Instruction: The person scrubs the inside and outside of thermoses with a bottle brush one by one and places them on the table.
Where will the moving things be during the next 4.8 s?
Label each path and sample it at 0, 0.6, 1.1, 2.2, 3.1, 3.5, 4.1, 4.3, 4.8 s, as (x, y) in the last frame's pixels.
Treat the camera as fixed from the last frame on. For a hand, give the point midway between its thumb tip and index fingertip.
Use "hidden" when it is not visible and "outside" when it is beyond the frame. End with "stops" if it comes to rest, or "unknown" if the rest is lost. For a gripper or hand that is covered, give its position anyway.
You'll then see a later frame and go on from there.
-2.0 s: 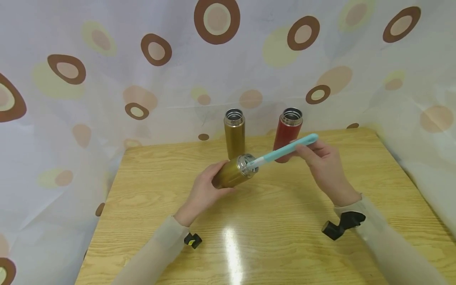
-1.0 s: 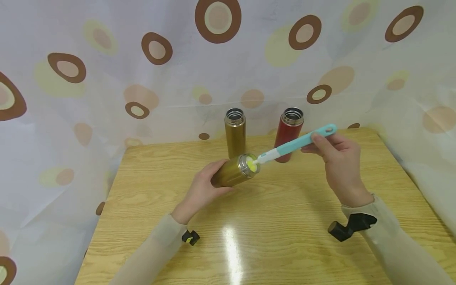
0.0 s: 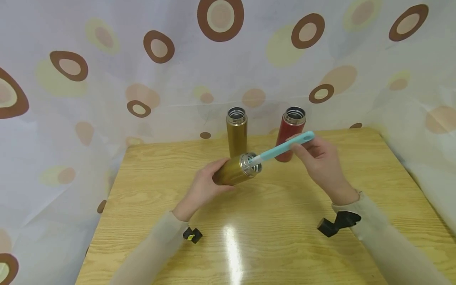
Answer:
bottle brush with blue handle and yellow sponge: (263, 157) (260, 159) (262, 158) (264, 157) (265, 157) (269, 155) (255, 164) (265, 158) (266, 158)
right hand: (293, 145) (290, 148) (292, 148) (293, 147) (295, 146) (299, 143) (286, 152) (296, 147) (296, 146)

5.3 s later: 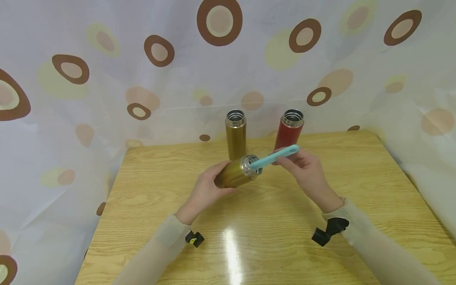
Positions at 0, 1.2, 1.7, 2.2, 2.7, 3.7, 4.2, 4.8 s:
bottle brush with blue handle and yellow sponge: (253, 165) (262, 163) (270, 158) (256, 166) (268, 161) (271, 157) (257, 165) (275, 157)
right hand: (280, 155) (290, 149) (299, 143) (283, 154) (299, 145) (302, 142) (284, 152) (306, 141)

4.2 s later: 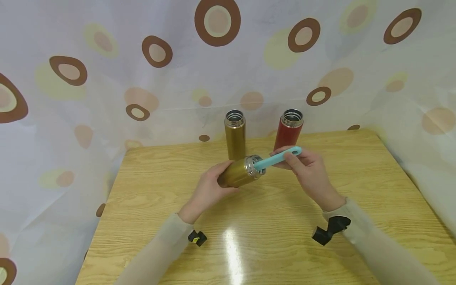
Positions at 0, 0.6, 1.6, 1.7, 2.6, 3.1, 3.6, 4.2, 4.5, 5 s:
bottle brush with blue handle and yellow sponge: (256, 165) (274, 157) (257, 165) (260, 164) (259, 163) (263, 160) (262, 159) (264, 159) (268, 156) (261, 162)
right hand: (284, 152) (305, 142) (287, 151) (290, 149) (286, 150) (293, 144) (293, 144) (294, 144) (296, 142) (284, 150)

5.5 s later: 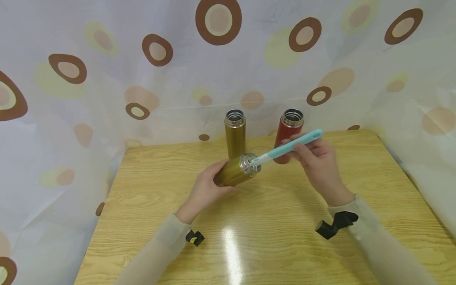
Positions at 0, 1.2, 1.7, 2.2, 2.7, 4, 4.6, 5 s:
gold thermos: (234, 171) (235, 170) (230, 170) (226, 170) (226, 170) (223, 170) (224, 170) (234, 172)
bottle brush with blue handle and yellow sponge: (270, 154) (278, 151) (283, 148) (282, 148) (285, 147) (278, 151) (270, 155) (252, 167)
left hand: (239, 174) (239, 173) (235, 172) (232, 172) (232, 171) (230, 171) (229, 172) (236, 173)
right hand: (294, 143) (306, 138) (312, 135) (311, 137) (315, 134) (307, 139) (298, 146) (277, 159)

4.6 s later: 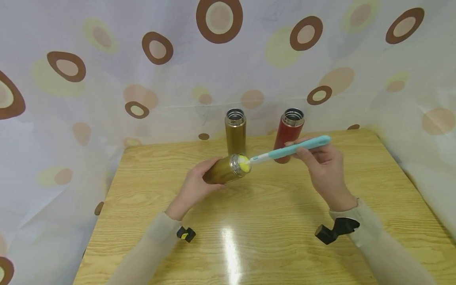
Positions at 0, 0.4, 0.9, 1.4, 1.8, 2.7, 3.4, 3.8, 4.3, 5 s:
gold thermos: (224, 169) (234, 171) (231, 169) (228, 168) (227, 169) stops
bottle brush with blue handle and yellow sponge: (271, 154) (252, 166) (253, 162) (268, 157) (276, 154) (286, 149) (290, 148) (292, 147) (294, 145) (296, 146)
right hand: (299, 146) (278, 159) (277, 155) (295, 146) (307, 143) (316, 139) (322, 136) (325, 134) (326, 132) (329, 133)

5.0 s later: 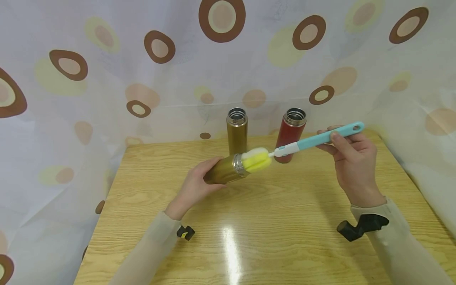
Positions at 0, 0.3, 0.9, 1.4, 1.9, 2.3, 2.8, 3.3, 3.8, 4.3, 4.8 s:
gold thermos: (225, 169) (225, 169) (225, 169) (224, 170) (222, 169) (220, 169) (216, 165) (214, 169) (220, 171) stops
bottle brush with blue handle and yellow sponge: (299, 146) (300, 145) (300, 144) (301, 144) (302, 144) (310, 141) (318, 140) (313, 141) (309, 140) (303, 136) (299, 137)
right hand: (331, 133) (333, 133) (333, 132) (333, 132) (335, 132) (343, 130) (352, 130) (348, 131) (343, 132) (336, 130) (333, 131)

